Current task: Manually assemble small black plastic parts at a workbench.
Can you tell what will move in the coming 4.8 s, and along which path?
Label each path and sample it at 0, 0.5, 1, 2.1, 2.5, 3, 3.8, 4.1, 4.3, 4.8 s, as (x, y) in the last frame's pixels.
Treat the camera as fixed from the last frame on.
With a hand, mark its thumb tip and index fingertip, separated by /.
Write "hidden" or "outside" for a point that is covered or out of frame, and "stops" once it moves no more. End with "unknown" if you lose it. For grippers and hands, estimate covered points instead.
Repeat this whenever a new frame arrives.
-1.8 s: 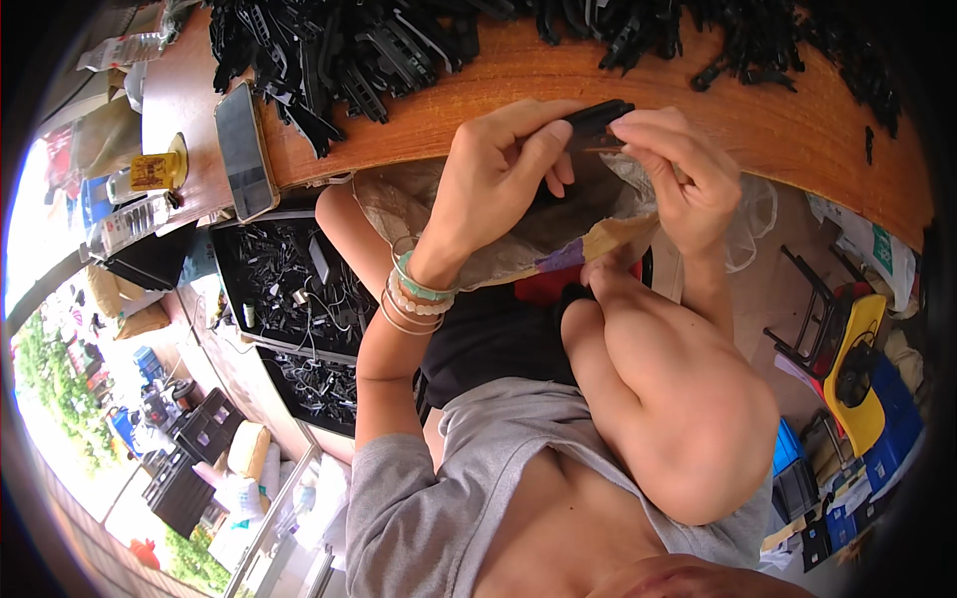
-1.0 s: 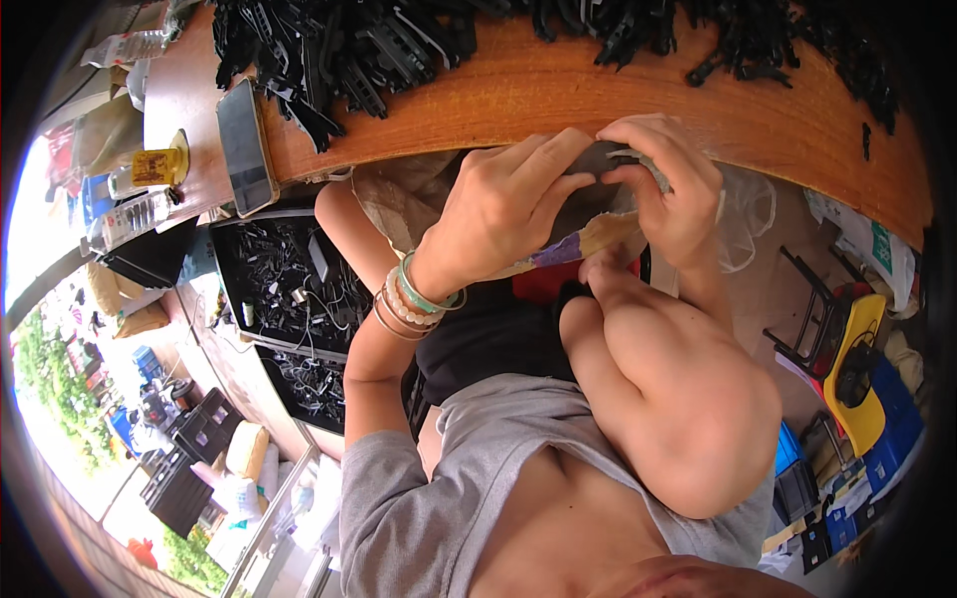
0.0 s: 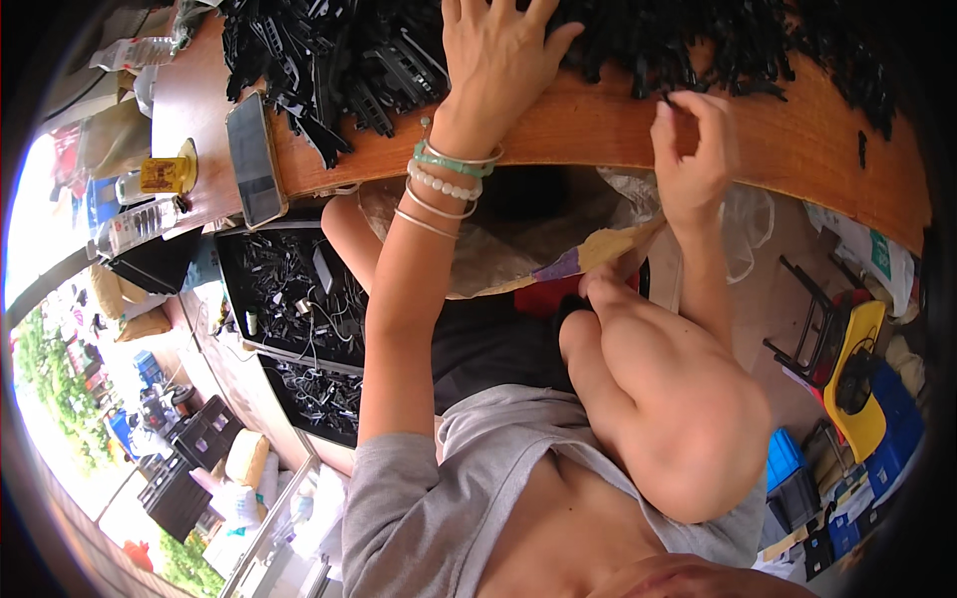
black plastic housing: hidden hidden hidden (593, 144) (602, 177) (592, 193) hidden hidden hidden hidden
small black plastic lever: (668, 100) (621, 123) (585, 127) (617, 168) (630, 189) hidden hidden hidden hidden hidden
black plastic housing: hidden hidden hidden hidden hidden hidden hidden (616, 126) (631, 148) (625, 174)
small black plastic lever: hidden hidden hidden hidden hidden hidden (708, 152) (666, 172) (658, 174) (649, 194)
left hand: (569, 27)/outside (552, 48)/(533, 18) (522, 26)/(505, 23) (582, 151)/(582, 130) (593, 200)/(587, 151) (584, 214)/(582, 170) (601, 91)/(587, 78) (623, 147)/(605, 133) (621, 182)/(619, 147) (606, 204)/(618, 148)
right hand: (663, 107)/(671, 97) (623, 132)/(624, 111) (603, 140)/(597, 122) (618, 171)/(612, 152) (612, 188)/(620, 141) (605, 201)/(613, 167) (696, 149)/(708, 114) (670, 187)/(677, 151) (650, 185)/(656, 162) (633, 200)/(645, 137)

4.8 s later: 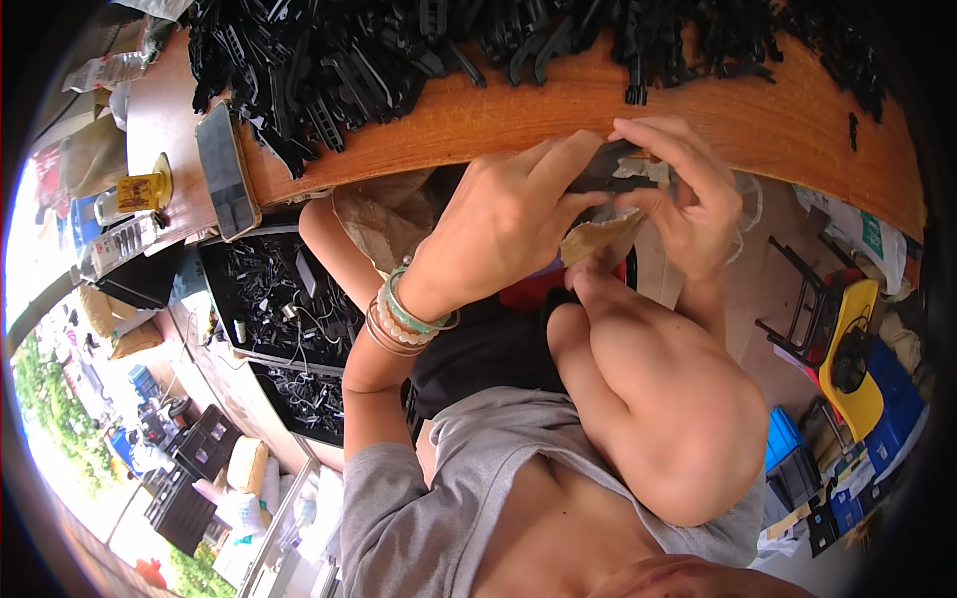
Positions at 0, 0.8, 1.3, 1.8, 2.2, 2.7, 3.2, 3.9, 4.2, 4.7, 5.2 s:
black plastic housing: (601, 163) (581, 180) hidden hidden hidden hidden hidden hidden hidden hidden hidden
black plastic housing: hidden hidden hidden (542, 68) (555, 101) (534, 87) (537, 87) (569, 149) (574, 153) (542, 179) hidden
small black plastic lever: hidden hidden hidden hidden (605, 113) (598, 101) (695, 64) (611, 159) (621, 144) hidden hidden
small black plastic lever: hidden hidden (643, 82) (641, 87) (610, 87) (604, 71) (611, 74) (611, 74) (611, 74) (611, 74) (603, 88)
left hand: (583, 196)/(593, 136) (566, 203)/(574, 156) (565, 65)/(544, 55) (541, 89)/(528, 85) (538, 117)/(528, 111) (525, 108)/(513, 101) (528, 102)/(524, 94) (568, 176)/(567, 126) (569, 179)/(567, 131) (540, 182)/(536, 139) (533, 78)/(520, 69)
right hand: (611, 191)/(621, 123) (593, 191)/(596, 157) (629, 89)/(643, 67) (644, 100)/(656, 89) (628, 106)/(639, 92) (616, 99)/(626, 91) (691, 75)/(690, 51) (595, 147)/(606, 105) (584, 159)/(596, 113) (573, 180)/(578, 144) (620, 96)/(617, 87)

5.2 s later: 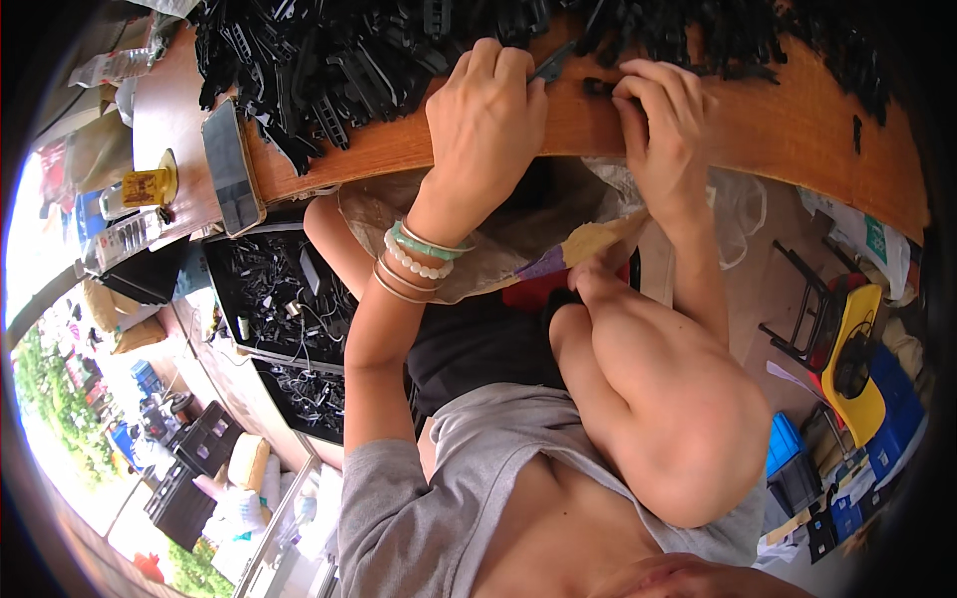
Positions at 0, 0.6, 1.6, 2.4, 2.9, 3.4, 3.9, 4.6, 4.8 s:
black plastic housing: (549, 66) (591, 123) (594, 171) hidden hidden hidden hidden hidden hidden
small black plastic lever: (607, 88) (620, 147) (626, 168) hidden hidden hidden hidden hidden hidden
black plastic housing: hidden hidden hidden hidden (551, 102) (570, 126) (584, 162) hidden hidden
small black plastic lever: hidden hidden hidden (654, 102) (645, 98) (607, 139) (620, 158) hidden hidden
pile of small black plastic levers: (689, 33) (689, 33) (689, 33) (689, 33) (689, 33) (689, 33) (689, 33) (689, 33) (671, 17)
left hand: (538, 78)/(525, 68) (571, 151)/(575, 121) (585, 187)/(596, 146) (581, 60)/(614, 37) (545, 91)/(541, 84) (590, 153)/(584, 113) (577, 191)/(582, 144) (541, 68)/(538, 22) outside
right hand: (624, 96)/(621, 87) (605, 150)/(610, 135) (601, 176)/(620, 148) (629, 94)/(644, 86) (633, 113)/(640, 87) (615, 142)/(609, 120) (588, 177)/(601, 131) outside outside

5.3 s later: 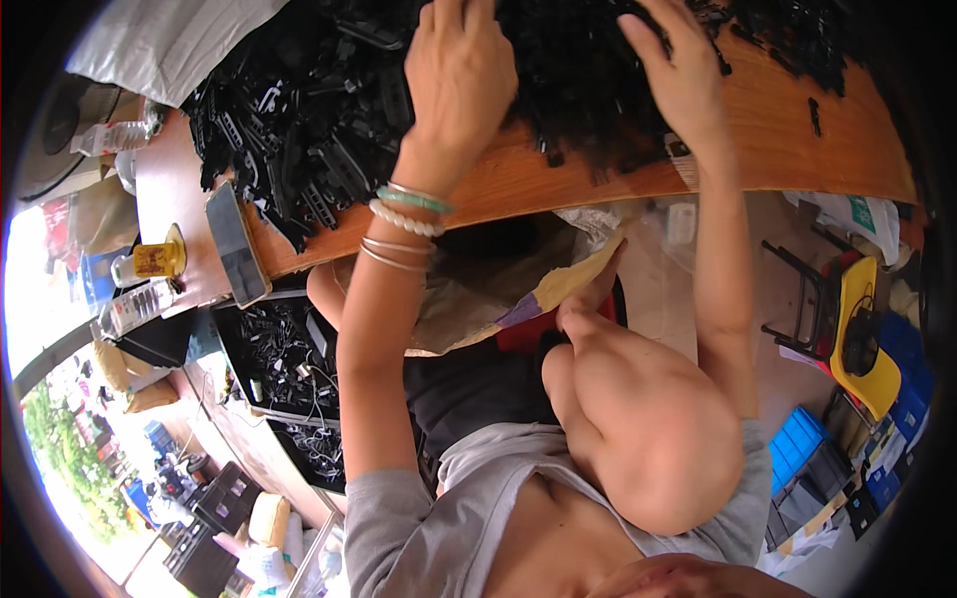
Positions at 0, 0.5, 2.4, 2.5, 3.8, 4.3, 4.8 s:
black plastic housing: hidden hidden hidden hidden (573, 180) (566, 198) (566, 223)
small black plastic lever: hidden hidden hidden hidden (574, 204) (578, 213) (596, 220)
left hand: (489, 30)/outside outside (515, 258)/(517, 219) (511, 246)/(513, 210) (539, 184)/(561, 160) (567, 239)/(560, 179) (557, 251)/(555, 209)
right hand: (639, 19)/outside (807, 98)/(817, 106) (560, 239)/(553, 207) (569, 234)/(563, 204) (600, 204)/(596, 191) (585, 210)/(587, 195) (579, 231)/(574, 196)

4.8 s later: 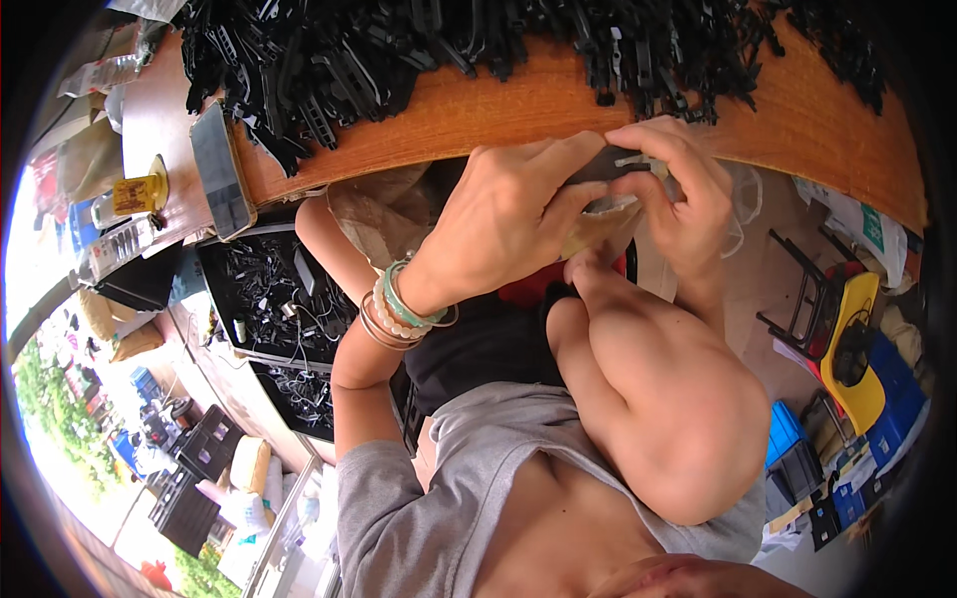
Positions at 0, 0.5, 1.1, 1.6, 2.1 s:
black plastic housing: hidden hidden hidden (499, 62) (583, 144)
small black plastic lever: hidden hidden (757, 117) (660, 108) (575, 170)
left hand: (589, 193)/(592, 144) (536, 148)/(538, 117) outside (509, 62)/(491, 19) (538, 110)/(575, 129)
right hand: (611, 175)/(614, 133) (635, 151)/(633, 126) (750, 113)/(756, 99) (673, 120)/(662, 87) (594, 160)/(586, 146)

